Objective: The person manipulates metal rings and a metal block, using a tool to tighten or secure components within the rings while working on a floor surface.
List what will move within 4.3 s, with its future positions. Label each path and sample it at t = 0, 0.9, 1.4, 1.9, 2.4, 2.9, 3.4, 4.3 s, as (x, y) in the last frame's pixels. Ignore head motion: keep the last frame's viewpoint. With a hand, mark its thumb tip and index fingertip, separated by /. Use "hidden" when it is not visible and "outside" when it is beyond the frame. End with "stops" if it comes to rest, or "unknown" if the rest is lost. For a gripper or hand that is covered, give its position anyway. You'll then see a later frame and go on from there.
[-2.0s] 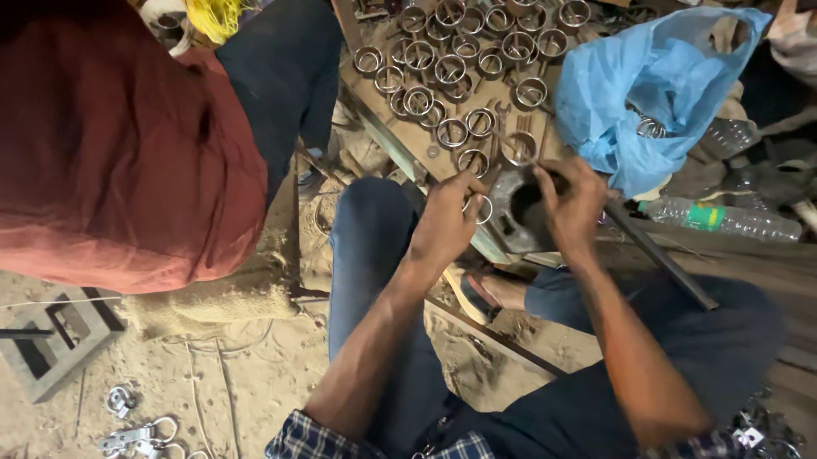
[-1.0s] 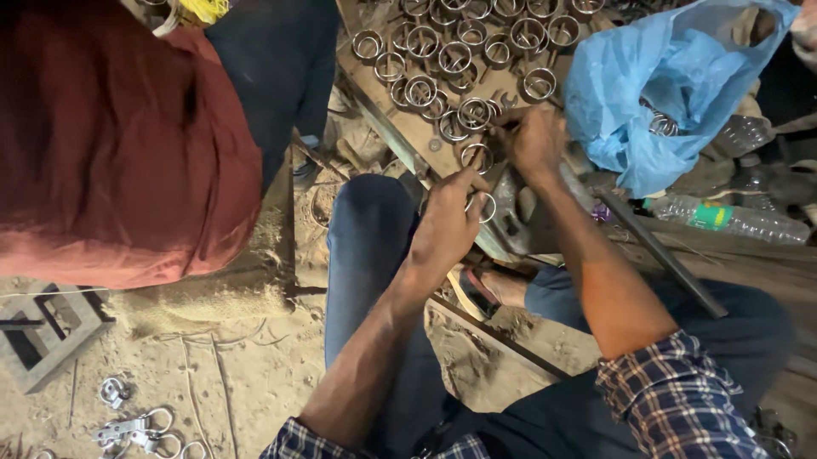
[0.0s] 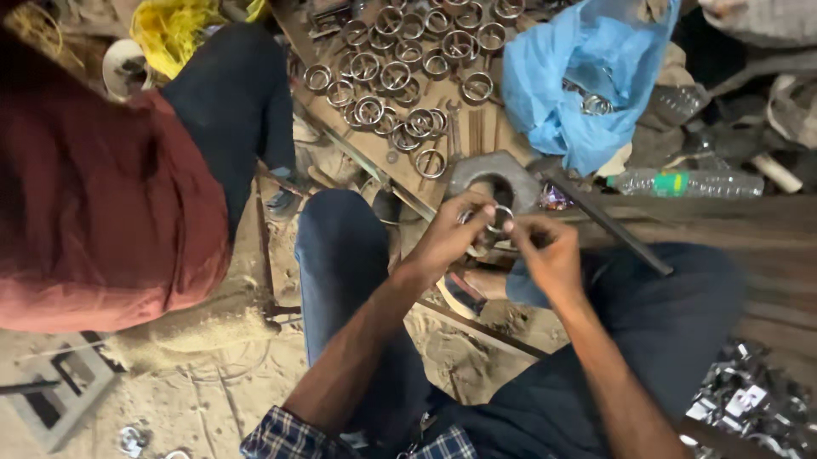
stack of small shiny metal rings: (498, 219) (471, 226) (467, 216) (479, 210) (476, 227) (495, 223) (498, 237) (497, 238)
left hand: (491, 212)/(497, 210) (479, 218)/(490, 202) (471, 207)/(476, 196) (476, 199)/(490, 198) (488, 221)/(494, 198) (494, 212)/(502, 206) (496, 227)/(504, 217) (492, 231)/(502, 222)
right hand: (504, 226)/(506, 223) (479, 243)/(482, 232) (588, 142)/(593, 142) (595, 129)/(604, 124) (479, 242)/(479, 230) (496, 237)/(498, 228) (495, 257)/(497, 202) (495, 258)/(490, 222)

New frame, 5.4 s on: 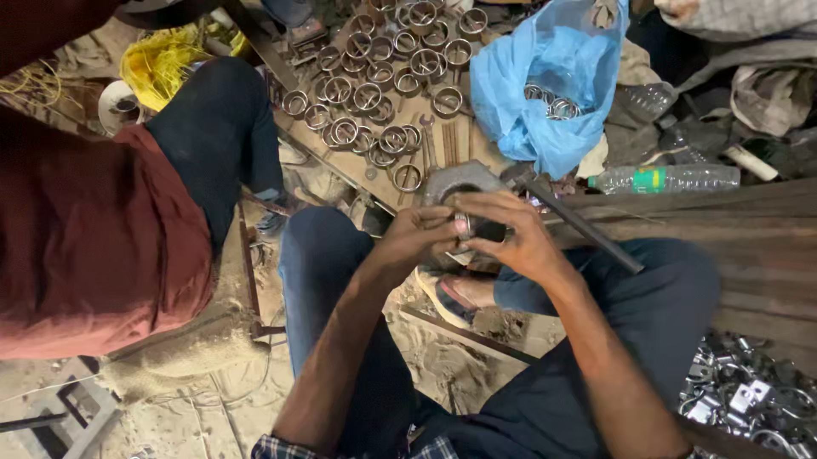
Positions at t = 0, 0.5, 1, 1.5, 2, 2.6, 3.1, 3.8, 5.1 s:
stack of small shiny metal rings: (465, 227) (466, 224) (453, 210) (451, 205) (454, 205) (456, 206) (453, 205) (462, 200) (472, 214)
small bunch of thin metal rings: hidden hidden hidden hidden hidden hidden hidden (511, 163) (480, 213)
left hand: (458, 226)/(468, 218) (461, 226)/(470, 212) (449, 211)/(456, 194) (448, 207)/(452, 193) (452, 206)/(452, 195) (456, 207)/(455, 194) (454, 207)/(452, 194) (464, 205)/(467, 187) (472, 225)/(480, 199)
right hand: (466, 247)/(459, 203) (470, 246)/(464, 202) (550, 155)/(560, 122) (545, 103)/(535, 90) (530, 96)/(523, 72) (518, 95)/(526, 86) (522, 80)/(532, 69) (522, 159)/(528, 150) (476, 241)/(480, 220)

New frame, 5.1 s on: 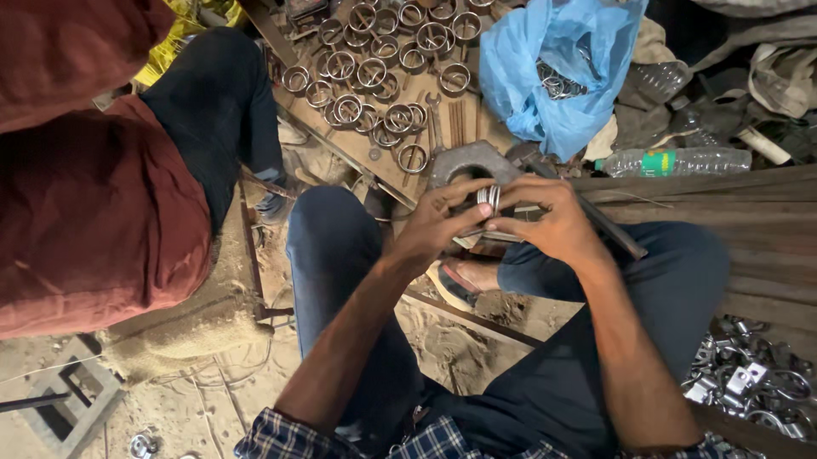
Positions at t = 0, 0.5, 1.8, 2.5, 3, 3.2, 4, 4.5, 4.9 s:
stack of small shiny metal rings: (488, 200) (480, 197) (468, 196) (463, 187) (462, 185) (465, 187) (488, 204) (490, 207) (488, 212)
left hand: (487, 211)/(496, 184) (482, 203)/(491, 182) (465, 192)/(475, 178) (463, 191)/(461, 176) (461, 190)/(460, 174) (468, 196)/(470, 176) (487, 208)/(496, 192) (485, 213)/(492, 195) (490, 219)/(492, 208)
right hand: (491, 229)/(496, 206) (493, 214)/(498, 200) (481, 217)/(481, 195) (478, 203)/(478, 197) (569, 71)/(568, 61) (550, 136)/(541, 123) (498, 217)/(492, 193) (496, 226)/(495, 200) (505, 231)/(499, 202)

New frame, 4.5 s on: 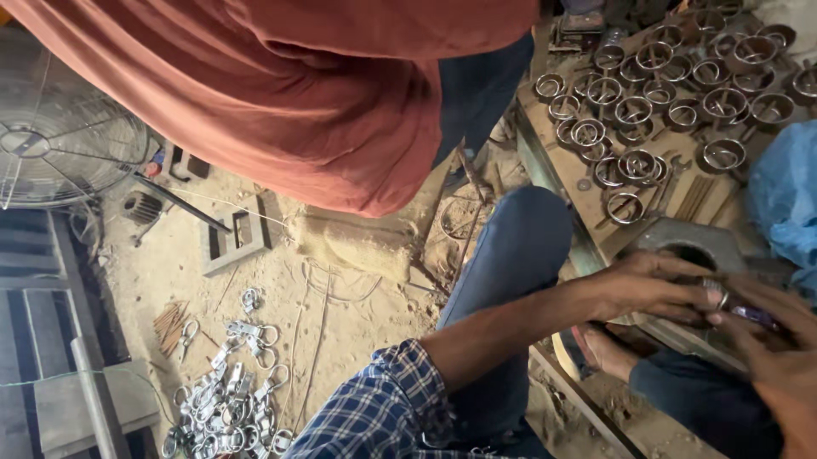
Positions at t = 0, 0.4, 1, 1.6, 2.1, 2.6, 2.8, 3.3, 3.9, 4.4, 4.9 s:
stack of small shiny metal rings: (716, 295) (713, 298) (730, 304) (737, 310) (729, 308) (737, 308) (736, 311) (736, 299) (732, 295) (703, 229) (707, 224)
hammer with long dark handle: outside outside outside outside outside outside outside outside outside outside (796, 295)
left hand: (705, 297)/(715, 283) (710, 306)/(710, 296) (731, 302)/(731, 311) (722, 303)/(731, 313) (723, 302)/(732, 310) (724, 296)/(733, 305) (728, 293)/(733, 305) (736, 303)/(739, 304) (725, 309)/(732, 303) (720, 242)/(711, 209) (723, 235)/(713, 202)
right hand: (718, 317)/(736, 292) (726, 328)/(744, 297) (730, 328)/(751, 288) (735, 333)/(768, 288) (736, 334)/(766, 293) (734, 330)/(763, 290) (722, 328)/(757, 282) (717, 325)/(751, 276) (724, 323)/(756, 276) outside (792, 289)/(809, 252)

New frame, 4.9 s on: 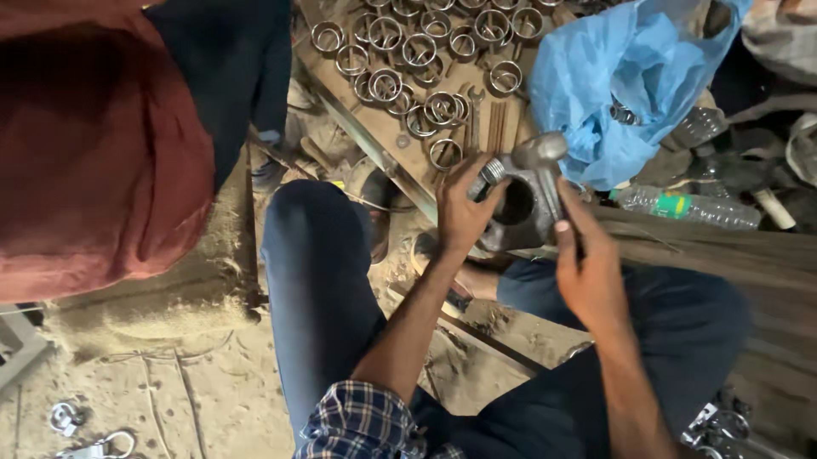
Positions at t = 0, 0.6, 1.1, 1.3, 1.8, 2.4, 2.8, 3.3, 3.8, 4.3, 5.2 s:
stack of small shiny metal rings: (490, 173) (493, 175) (530, 181) (519, 208) (521, 203) (524, 188) (529, 182) (487, 162) (489, 164) (503, 191) (520, 216)
hammer with long dark handle: (566, 229) (560, 233) (608, 239) (625, 253) (571, 223) (594, 213) (609, 207) (630, 199) (642, 272) (646, 271) (645, 278)
blue plastic bag: (625, 92) (625, 92) (625, 92) (625, 92) (625, 92) (613, 110) (631, 102) stops
left hand: (505, 179)/(487, 152) (505, 183)/(487, 158) (518, 195)/(534, 157) (511, 201)/(526, 179) (533, 223)/(523, 188) (510, 190)/(531, 164) (513, 187)/(532, 159) (474, 166)/(490, 137) (480, 169)/(492, 140) (514, 206)/(509, 179) (523, 248)/(518, 182)
right hand: (562, 222)/(562, 183) (558, 224)/(560, 188) (594, 237)/(591, 197) (599, 235)/(597, 206) (566, 225)/(580, 206) (553, 219)/(550, 209) (541, 216)/(551, 206) (648, 155)/(643, 154) (580, 240)/(589, 224) (572, 213)/(585, 183) (534, 243)/(504, 219)

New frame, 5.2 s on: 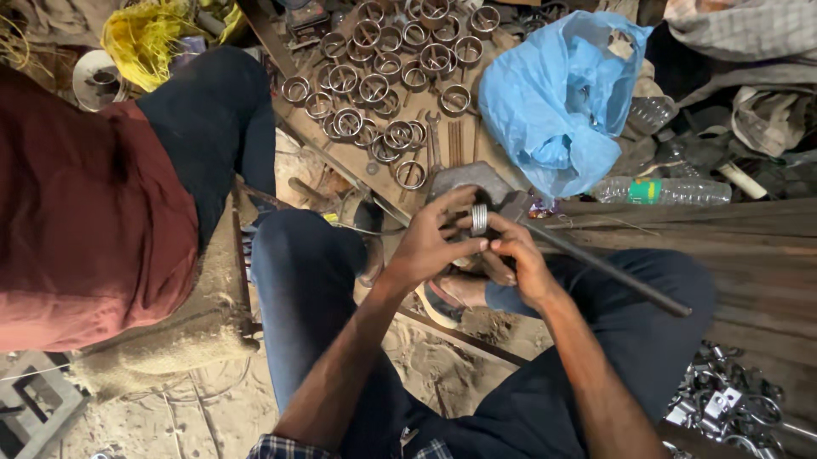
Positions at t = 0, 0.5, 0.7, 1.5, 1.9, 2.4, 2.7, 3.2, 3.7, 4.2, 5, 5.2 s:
stack of small shiny metal rings: (479, 219) (472, 225) (475, 225) (470, 218) (475, 218) (477, 222) (478, 227) (471, 210) (473, 213) (498, 221) stops
left hand: (484, 248)/(474, 189) (486, 242)/(479, 195) (472, 219)/(467, 201) (482, 232)/(480, 199) (483, 236)/(486, 197) (482, 240)/(486, 199) (485, 244)/(490, 203) (475, 227)/(479, 191) (483, 230)/(481, 193) (500, 238)/(509, 198) (504, 241)/(518, 200) (503, 240)/(512, 196)
right hand: (493, 243)/(465, 224) (496, 253)/(461, 233) (496, 251)/(464, 231) (499, 241)/(470, 225) (503, 241)/(473, 223) (498, 230)/(478, 219) (490, 228)/(484, 226) (492, 233)/(491, 221) (500, 227)/(494, 213) (504, 226)/(494, 236) (501, 229)/(490, 239) (499, 229)/(486, 238)

